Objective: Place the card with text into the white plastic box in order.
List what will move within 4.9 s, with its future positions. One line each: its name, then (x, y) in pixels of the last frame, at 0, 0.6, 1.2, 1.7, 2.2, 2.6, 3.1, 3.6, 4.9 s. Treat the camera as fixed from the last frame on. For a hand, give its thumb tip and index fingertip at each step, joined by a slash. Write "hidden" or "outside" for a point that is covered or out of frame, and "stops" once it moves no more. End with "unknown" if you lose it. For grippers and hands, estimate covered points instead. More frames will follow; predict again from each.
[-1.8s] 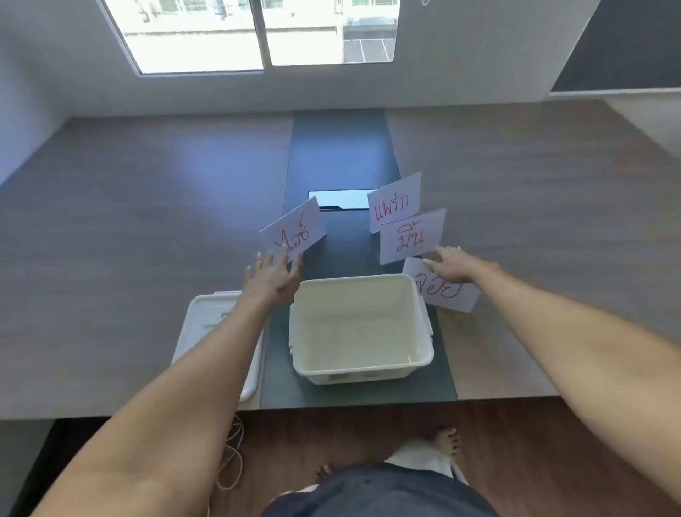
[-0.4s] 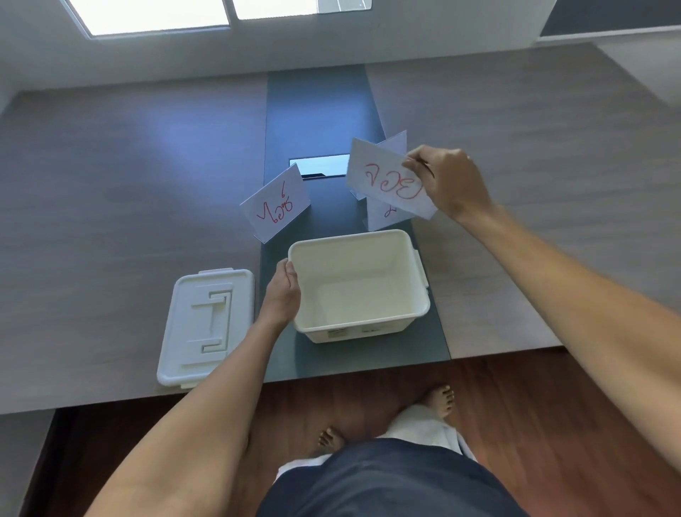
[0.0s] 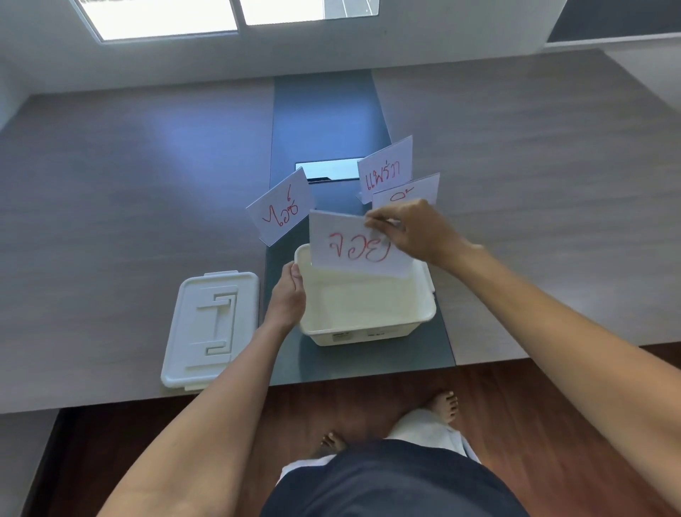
white card with red text จอย: (361, 244) (353, 321) (363, 320) (363, 320) (363, 320) (363, 320) (363, 320) (363, 320) hidden
white card with red text มิ้น: (406, 195) (406, 195) (406, 195) (406, 195) (408, 203) (380, 166) (365, 253) (363, 302) hidden
left hand: (297, 265)/(304, 267) (298, 264)/(302, 256) (300, 267)/(294, 243) (299, 268)/(294, 245) (301, 264)/(297, 243) (302, 265)/(298, 242) (302, 264)/(298, 241) (302, 264)/(298, 241) (305, 255)/(301, 231)
right hand: (370, 221)/(368, 216) (364, 309)/(360, 309) (372, 217)/(370, 225) (426, 204)/(419, 176) (424, 195)/(422, 192) (407, 158)/(404, 152) (392, 249)/(387, 242) (386, 302)/(378, 299) (388, 177)/(380, 146)

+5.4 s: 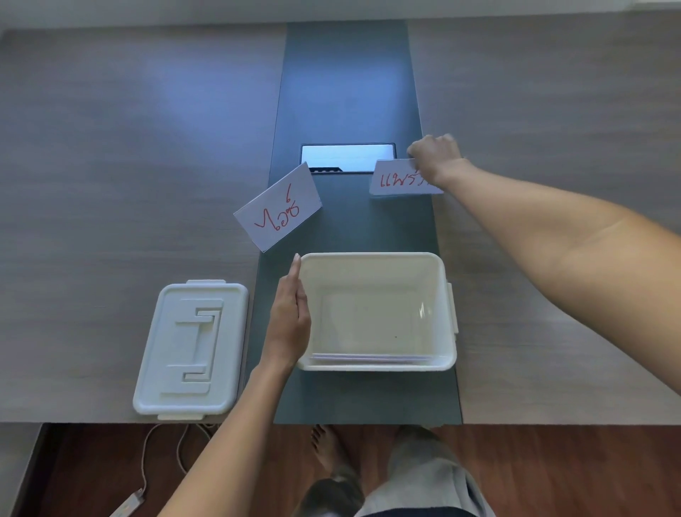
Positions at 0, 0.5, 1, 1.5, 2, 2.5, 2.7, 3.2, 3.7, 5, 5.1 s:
white card with red text แพรวา: (405, 178) (398, 185) (381, 274) (362, 351) (359, 354) hidden hidden hidden hidden hidden hidden
white card with red text ไอซ์: (278, 207) (278, 207) (278, 207) (278, 207) (278, 207) (278, 207) (278, 207) (278, 215) (315, 209) (359, 343) (359, 347)
right hand: (431, 160)/(422, 162) (420, 161)/(411, 154) (401, 258)/(394, 230) (384, 335)/(367, 324) (378, 324)/(365, 318) (358, 216)/(354, 202) (328, 195)/(323, 178) (282, 199)/(276, 190) (333, 193)/(329, 197) (375, 334)/(374, 331) (377, 342)/(374, 341)

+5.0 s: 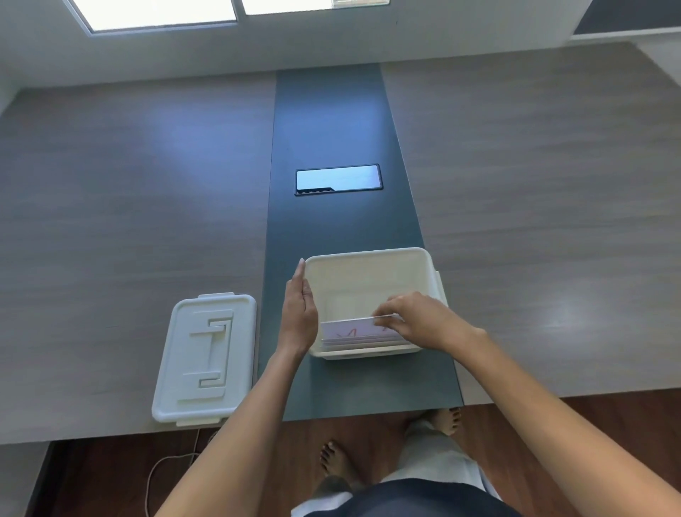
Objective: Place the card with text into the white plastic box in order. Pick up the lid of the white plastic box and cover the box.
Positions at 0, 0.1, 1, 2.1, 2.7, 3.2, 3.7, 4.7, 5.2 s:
white plastic lid with handle: (206, 357) (206, 357) (206, 357) (204, 360) (201, 359) (212, 283) (347, 258) (374, 303) (373, 301)
left hand: (307, 282)/(302, 260) (307, 282)/(302, 260) (299, 286)/(283, 265) (187, 405)/(162, 420) (140, 420)/(156, 421) (151, 330)/(137, 319) (278, 268)/(276, 252) (308, 290)/(305, 283) (307, 289)/(315, 312)
right hand: (375, 319)/(374, 319) (378, 326)/(375, 328) (329, 259)/(327, 244) (207, 324)/(214, 295) (214, 310)/(231, 300) (252, 227)/(264, 226) (406, 228)/(419, 237) (434, 283)/(447, 297) (428, 285)/(427, 299)

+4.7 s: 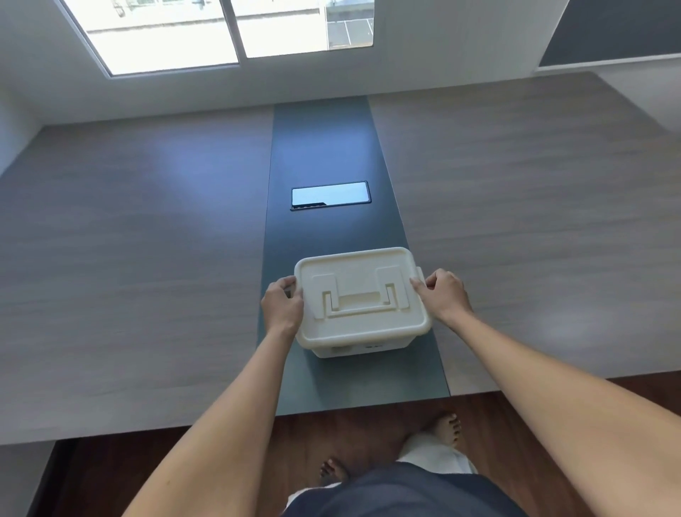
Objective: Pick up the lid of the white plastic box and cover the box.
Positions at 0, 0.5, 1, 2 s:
white plastic lid with handle: (361, 297) (361, 297) (362, 297) (344, 254)
white plastic box: (362, 310) (362, 310) (362, 309) (347, 271)
left hand: (300, 286)/(298, 281) (300, 286)/(307, 307) (300, 289)/(298, 299) (291, 254)/(290, 259)
right hand: (414, 277)/(427, 290) (409, 279)/(410, 294) (411, 280)/(425, 290) (395, 242)/(399, 250)

